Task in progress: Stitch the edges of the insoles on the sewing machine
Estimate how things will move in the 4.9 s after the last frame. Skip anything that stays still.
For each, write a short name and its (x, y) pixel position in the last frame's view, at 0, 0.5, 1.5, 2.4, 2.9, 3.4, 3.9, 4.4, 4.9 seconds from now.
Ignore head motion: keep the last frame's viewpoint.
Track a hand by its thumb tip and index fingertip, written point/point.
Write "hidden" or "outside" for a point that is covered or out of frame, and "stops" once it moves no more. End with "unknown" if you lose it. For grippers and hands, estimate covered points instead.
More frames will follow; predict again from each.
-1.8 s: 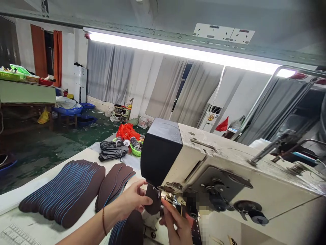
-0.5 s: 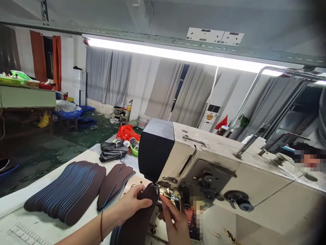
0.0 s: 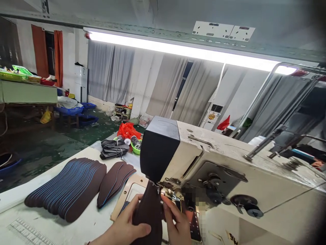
brown insole with blue edge: (149, 214) (148, 197) (148, 180) (143, 162) (117, 180) stops
brown insole with blue edge: (134, 229) (134, 229) (134, 229) (134, 229) (132, 230) (139, 224) (141, 222) stops
left hand: (149, 230)/(150, 201) (147, 212)/(152, 185) (157, 179)/(156, 172) (148, 171)/(146, 167) (139, 214)/(130, 198) (140, 208)/(143, 203) (151, 197)/(152, 188) (154, 195)/(154, 188) (150, 221)/(148, 200)

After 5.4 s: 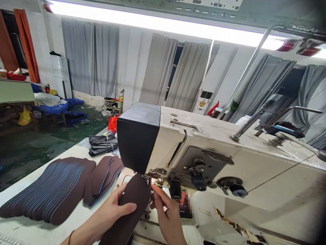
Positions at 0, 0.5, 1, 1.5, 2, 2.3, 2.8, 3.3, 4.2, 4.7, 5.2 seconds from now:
brown insole with blue edge: (130, 211) (135, 203) (141, 194) (141, 182) (118, 194) (105, 213) (137, 210) (134, 205) (142, 182) (138, 171) (135, 171)
left hand: (139, 203)/(139, 184) (141, 197)/(140, 182) (139, 201)/(140, 177) (143, 184)/(140, 174) (143, 190)/(139, 192) (139, 189)/(140, 185) (142, 214)/(141, 197) (135, 215)/(139, 187) (145, 183)/(141, 169) (144, 177)/(147, 167) (141, 166)/(140, 162)

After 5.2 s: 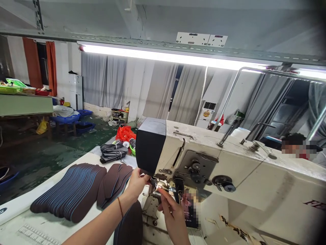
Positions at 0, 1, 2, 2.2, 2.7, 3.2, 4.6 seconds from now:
brown insole with blue edge: (145, 174) (116, 176) stops
brown insole with blue edge: (131, 227) (131, 232) (140, 210) (141, 207) (141, 204) (138, 198) (149, 182)
left hand: (149, 171)/(149, 167) (133, 222)/(134, 212) (151, 190)/(147, 190) (151, 194)/(145, 191) (148, 209)/(148, 196) (148, 197)/(148, 185) (151, 188)/(147, 179)

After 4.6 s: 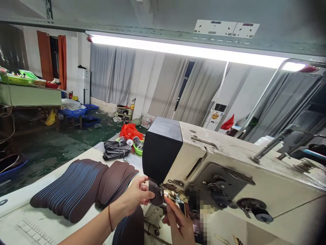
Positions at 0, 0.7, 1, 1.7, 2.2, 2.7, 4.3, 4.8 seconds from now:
brown insole with blue edge: (155, 192) (133, 206) (139, 221) (151, 220) (147, 208) (153, 197) (124, 162) (116, 182)
brown insole with blue edge: (132, 229) (132, 229) (132, 229) (132, 229) (132, 229) (132, 229) (132, 229) (132, 244)
left hand: (155, 196)/(152, 184) (156, 197)/(154, 194) (156, 210)/(155, 202) (156, 232)/(154, 209) (150, 213)/(153, 189) (158, 196)/(151, 179) (121, 175)/(121, 165) (137, 242)/(133, 216)

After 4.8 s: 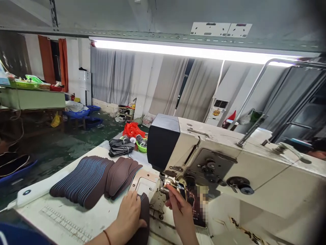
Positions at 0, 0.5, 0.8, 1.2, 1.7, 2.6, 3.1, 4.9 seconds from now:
brown insole with blue edge: (141, 221) (143, 219) (142, 221) (148, 205) (150, 200) (150, 200) (149, 195) (136, 187)
left hand: (145, 223)/(140, 202) (141, 217)/(143, 207) (144, 210)/(146, 200) (159, 189)/(158, 182) (158, 186)/(159, 181) (155, 205)/(156, 185) (159, 190)/(158, 174) (163, 189)/(160, 193)

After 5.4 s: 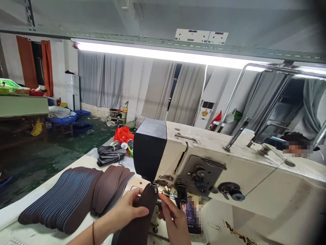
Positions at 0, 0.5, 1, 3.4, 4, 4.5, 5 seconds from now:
brown insole with blue edge: (139, 218) (146, 217) (142, 206) (113, 187) stops
brown insole with blue edge: hidden hidden hidden outside (133, 240) (137, 237) (141, 222)
left hand: (151, 212)/(150, 200) (151, 225)/(148, 200) (147, 204)/(148, 183) (118, 191)/(116, 185) (130, 227)/(133, 220) (139, 212)/(140, 207) (150, 195)/(152, 191)

